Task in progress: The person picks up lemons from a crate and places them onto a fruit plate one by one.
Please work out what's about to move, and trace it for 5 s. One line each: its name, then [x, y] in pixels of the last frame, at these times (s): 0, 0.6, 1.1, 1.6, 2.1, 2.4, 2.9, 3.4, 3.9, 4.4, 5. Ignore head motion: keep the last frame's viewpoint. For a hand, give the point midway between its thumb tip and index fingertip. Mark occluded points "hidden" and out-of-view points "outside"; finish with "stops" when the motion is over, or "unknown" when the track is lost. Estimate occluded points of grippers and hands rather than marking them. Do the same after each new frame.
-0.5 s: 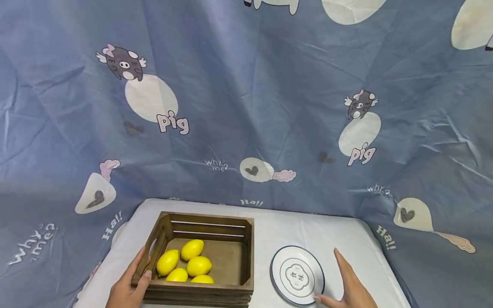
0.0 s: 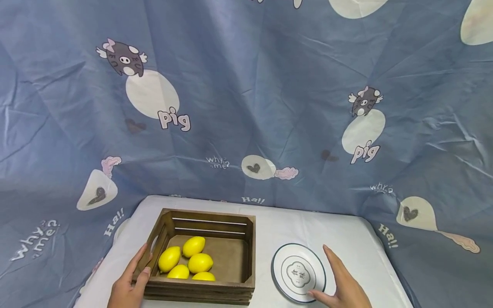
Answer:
right hand: [310, 267] [300, 266] [291, 266] [281, 267] [268, 264] [258, 262] [243, 266] [234, 265] [225, 261] [220, 259] [213, 261]

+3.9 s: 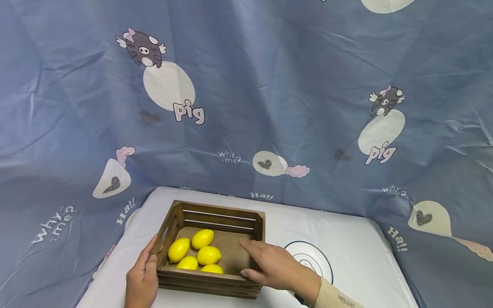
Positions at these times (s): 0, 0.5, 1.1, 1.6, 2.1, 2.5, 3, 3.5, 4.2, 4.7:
right hand: [236, 255] [230, 254] [223, 255] [209, 255] [204, 252] [202, 254] [200, 255] stops

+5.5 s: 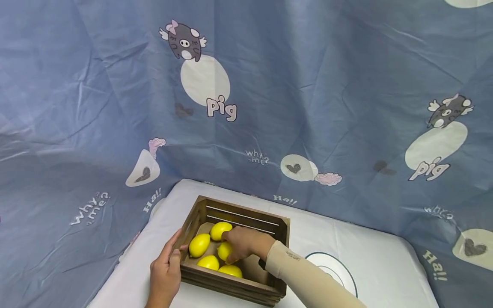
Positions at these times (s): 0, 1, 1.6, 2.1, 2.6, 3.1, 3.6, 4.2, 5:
yellow lemon: [226, 251] [241, 249] [250, 248] [263, 253] [281, 254] [319, 255] [331, 266] [332, 280] [334, 284]
right hand: [221, 253] [233, 252] [240, 249] [253, 254] [270, 256] [305, 254] [318, 265] [321, 279] [323, 282]

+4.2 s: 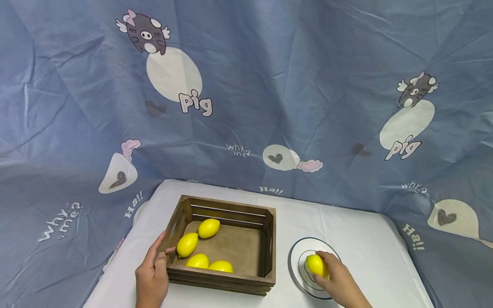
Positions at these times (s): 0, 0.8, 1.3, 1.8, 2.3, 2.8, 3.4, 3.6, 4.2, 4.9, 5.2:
yellow lemon: [317, 265] [321, 270] [319, 269] [318, 269] [308, 277] stops
right hand: [308, 264] [311, 267] [309, 265] [308, 265] [306, 262] [304, 259] [291, 237] [281, 233] [247, 229] [224, 234] [220, 239]

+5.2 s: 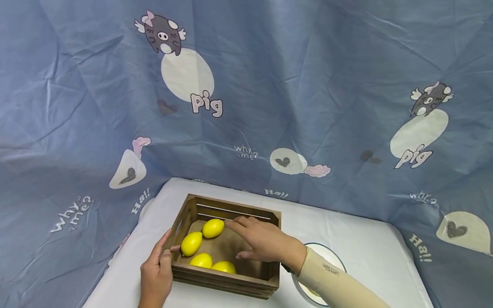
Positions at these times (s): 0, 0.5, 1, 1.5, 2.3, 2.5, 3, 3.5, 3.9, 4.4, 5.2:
right hand: [226, 240] [218, 248] [212, 253] [208, 256] [217, 262] [218, 263] [218, 265] stops

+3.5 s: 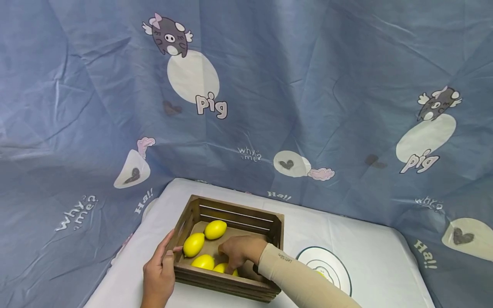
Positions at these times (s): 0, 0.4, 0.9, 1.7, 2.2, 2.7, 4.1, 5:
yellow lemon: [226, 269] [226, 269] [225, 270] [224, 270] [226, 269] [226, 266] [226, 258] [227, 259]

